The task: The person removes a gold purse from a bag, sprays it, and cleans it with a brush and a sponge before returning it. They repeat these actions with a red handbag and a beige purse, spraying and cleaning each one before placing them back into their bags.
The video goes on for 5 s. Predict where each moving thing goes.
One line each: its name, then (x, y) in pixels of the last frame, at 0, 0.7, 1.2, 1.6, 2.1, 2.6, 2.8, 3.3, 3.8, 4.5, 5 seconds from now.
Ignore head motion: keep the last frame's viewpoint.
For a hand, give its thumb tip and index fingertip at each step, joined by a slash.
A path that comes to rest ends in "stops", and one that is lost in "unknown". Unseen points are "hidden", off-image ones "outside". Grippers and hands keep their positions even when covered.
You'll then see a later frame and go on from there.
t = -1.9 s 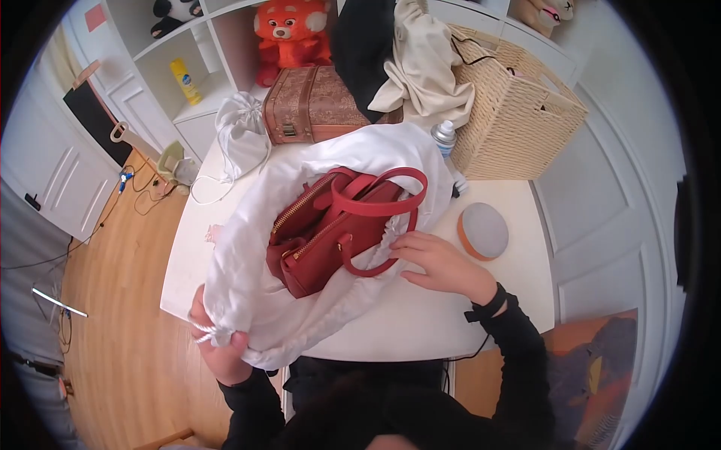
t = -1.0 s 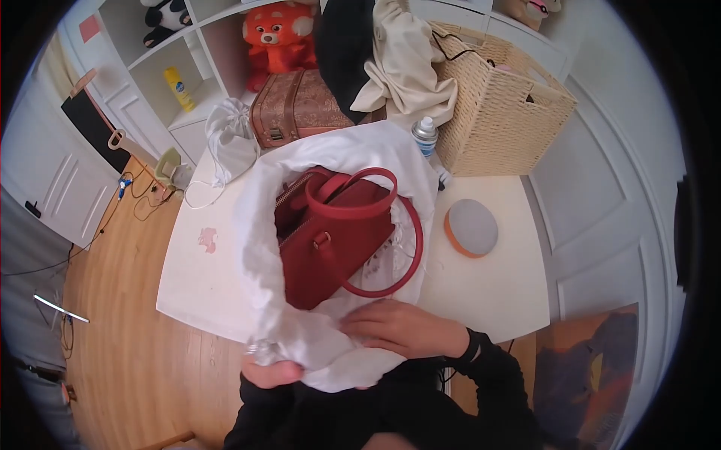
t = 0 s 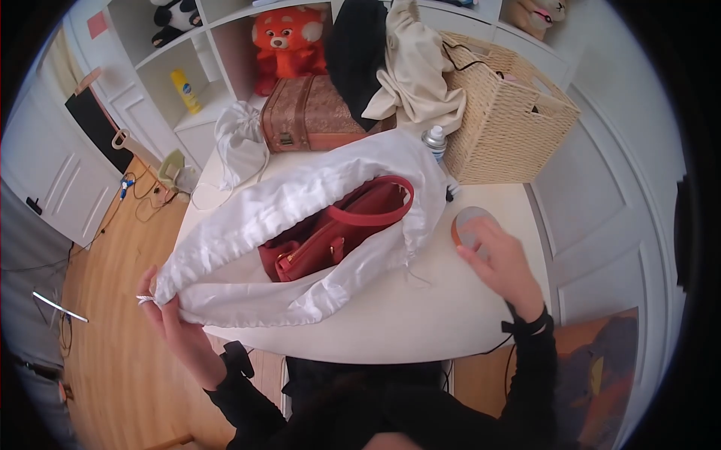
dark red handbag: (336, 234) (336, 234) (336, 234) (336, 234) (279, 222) hidden hidden hidden hidden hidden hidden
large white drawstring dust bag: (315, 231) (309, 233) (337, 227) (348, 227) (309, 219) (223, 59) (283, 69) (293, 69) stops
left hand: (163, 292)/(161, 270) (120, 316)/(136, 293) (114, 272)/(125, 276) (280, 299)/(240, 225) (222, 250)/(207, 234) (162, 85)/(140, 79) (266, 69)/(238, 66) (335, 54)/(297, 22) (369, 83)/(346, 51) (372, 61)/(345, 42) (352, 76)/(332, 68)
right hand: (461, 250)/(467, 235) (475, 245)/(465, 256) (597, 201)/(593, 202) (507, 197)/(506, 192) (421, 286)/(414, 276) (426, 266)/(417, 246) (423, 273)/(413, 253) (422, 275)/(415, 261) (424, 276)/(418, 266) (427, 276)/(422, 267) (429, 275)/(424, 269)

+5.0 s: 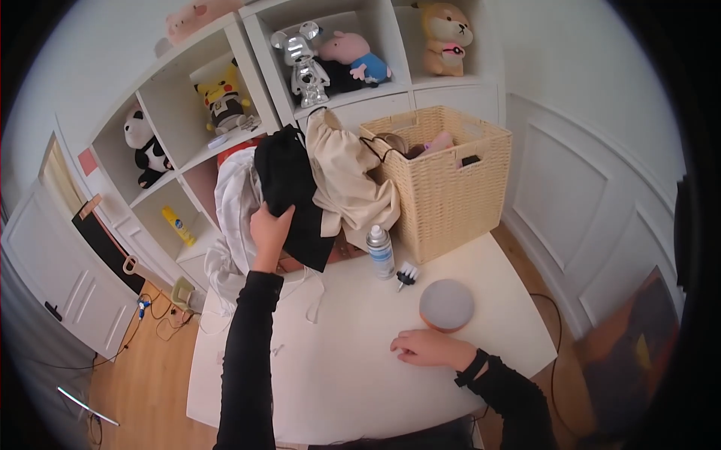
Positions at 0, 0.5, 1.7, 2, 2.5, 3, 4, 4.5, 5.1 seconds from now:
black drawstring dust bag: (293, 193) (329, 342) (344, 341) (346, 344) (333, 350) (338, 354) (375, 351) (351, 326) (347, 334)
bright red handbag with gold chain: hidden hidden hidden hidden (322, 323) (314, 325) (345, 320) (336, 301) (326, 304)
left hand: (291, 207)/(275, 203) (292, 386)/(288, 362) (325, 347)/(333, 306) (298, 350)/(321, 314) (259, 319)/(269, 299) (275, 330)/(294, 304) (324, 349)/(342, 325) (281, 316)/(288, 278) (282, 316)/(296, 288)
right hand: (402, 357)/(396, 353) (398, 351)/(392, 346) (361, 343)/(341, 295) (372, 333)/(343, 300) (392, 311)/(370, 288) (335, 330)/(349, 310) (367, 334)/(358, 288) (356, 297)/(371, 257) (358, 301)/(376, 255)

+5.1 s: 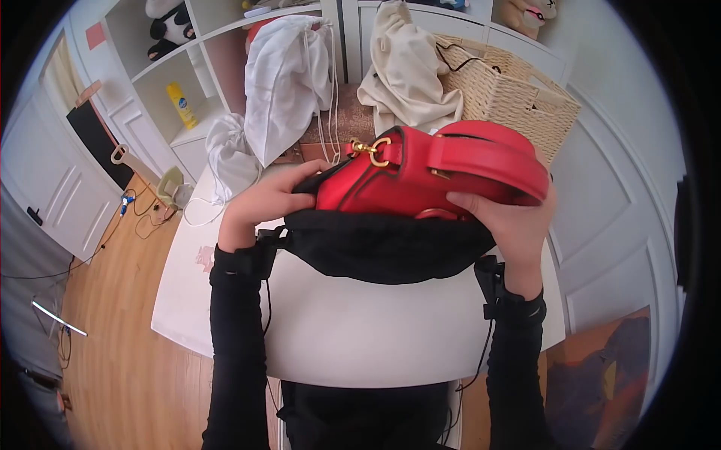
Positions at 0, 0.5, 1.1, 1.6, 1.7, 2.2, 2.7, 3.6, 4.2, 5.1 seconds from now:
black drawstring dust bag: (383, 245) (391, 248) (391, 234) (383, 200) (388, 209) (397, 240) (309, 162) (344, 168) stops
bright red handbag with gold chain: (411, 182) (418, 187) (422, 175) (422, 198) (419, 204) (521, 120) (391, 231) (386, 245) (379, 235) (362, 220)
white and blue spray can: (431, 154) (431, 154) (431, 154) (431, 154) (431, 154) (431, 154) (431, 154) (433, 147) (486, 220) (463, 268)
left hand: (309, 203)/(335, 170) (322, 241)/(354, 153) (343, 204)/(336, 142) (326, 191)/(329, 136) (313, 188)/(314, 143) (329, 213)/(331, 198) (269, 149)/(248, 121) (349, 250)/(362, 178) (332, 226)/(341, 169) (320, 206)/(323, 157)
right hand: (448, 193)/(489, 140) (445, 180)/(481, 133) (453, 173)/(492, 135) (482, 193)/(519, 145) (495, 195)/(531, 139) (600, 178)/(584, 154) (405, 237)/(418, 175) (421, 148)/(445, 130) (472, 230)/(506, 191) (471, 277)/(509, 221)

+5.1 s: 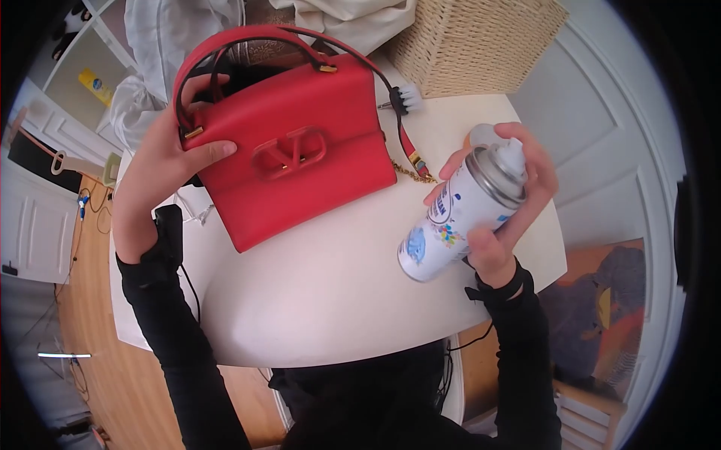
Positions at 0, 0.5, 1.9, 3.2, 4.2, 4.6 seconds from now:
bright red handbag with gold chain: (293, 152) (292, 152) (289, 151) (281, 162) (276, 163) (272, 164)
white and blue spray can: (460, 211) (467, 219) (431, 199) (369, 160) (371, 230) (320, 200)
right hand: (474, 226)/(525, 133) (488, 217)/(474, 116) (416, 190)/(411, 157) (384, 134)/(348, 97) (392, 214)/(361, 200) (351, 177)/(299, 155)

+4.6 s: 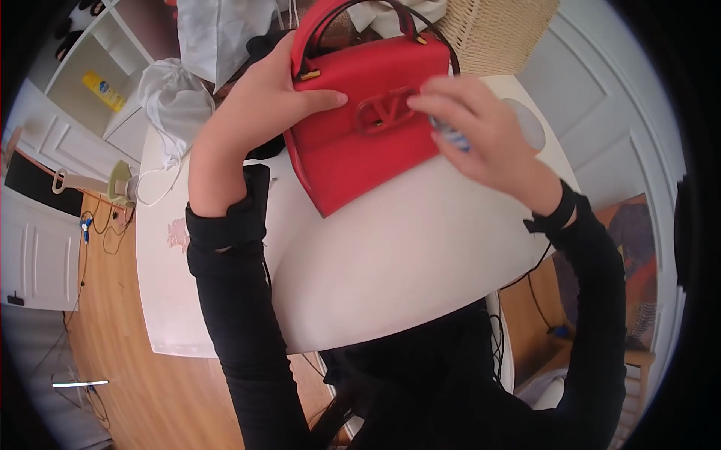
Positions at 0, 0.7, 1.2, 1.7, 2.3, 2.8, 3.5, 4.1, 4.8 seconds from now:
bright red handbag with gold chain: (370, 118) (363, 122) (357, 123) (354, 120) (374, 110) (371, 115) (388, 166) (438, 179) (328, 142)
white and blue spray can: (451, 133) (430, 129) (412, 100) (374, 144) (355, 145) (490, 136) (511, 199) (452, 238) (525, 151)
left hand: (342, 96)/(322, 39) (346, 100)/(326, 40) (339, 49)/(329, 39) (338, 49)/(328, 44) (347, 48)/(329, 34) (351, 103)/(324, 38) (310, 150)/(354, 81) (434, 197)/(425, 119) (268, 189)/(303, 90)
right hand: (447, 127)/(416, 102) (425, 131)/(389, 107) (397, 99)/(353, 55) (378, 161)/(331, 147) (349, 173)/(313, 165) (481, 142)/(467, 120) (477, 194)/(467, 149) (438, 254)/(413, 250) (501, 142)/(497, 94)

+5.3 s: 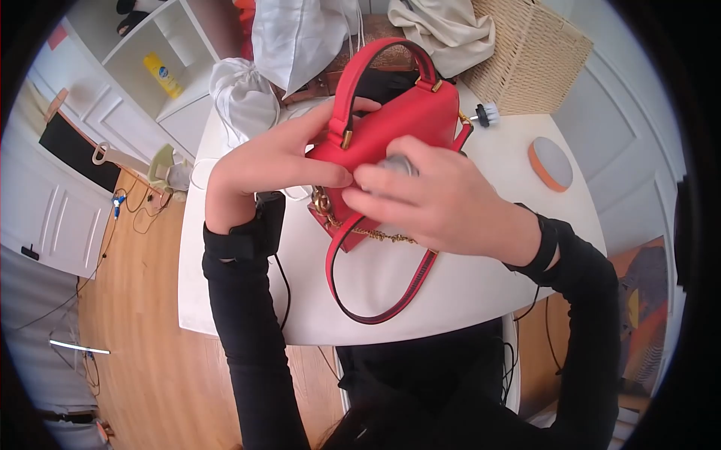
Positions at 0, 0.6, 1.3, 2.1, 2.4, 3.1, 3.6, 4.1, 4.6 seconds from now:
bright red handbag with gold chain: (389, 152) (382, 157) (385, 157) (398, 152) (398, 149) (401, 152) (451, 162) (486, 187) (484, 189)
white and blue spray can: (403, 174) (431, 152) (468, 138) (511, 102) (466, 74) (478, 84) (486, 80) stops
small black and white brush: (484, 115) (484, 115) (484, 115) (484, 115) (484, 115) (484, 115) (484, 126) (494, 139) (508, 159)
left hand: (343, 183)/(375, 108) (345, 184)/(376, 108) (345, 187)/(373, 108) (346, 191)/(376, 109) (350, 189)/(377, 110) (353, 189)/(380, 113) (448, 218)/(448, 135) (511, 199)/(504, 139) (464, 156)/(452, 86)
right hand: (392, 210)/(365, 202) (430, 181)/(405, 174) (469, 158)/(434, 138) (498, 78)/(506, 46) (457, 62)/(473, 34) (474, 83)/(478, 53) (478, 142)/(475, 122) (504, 151)/(497, 135) (498, 163)/(487, 148)

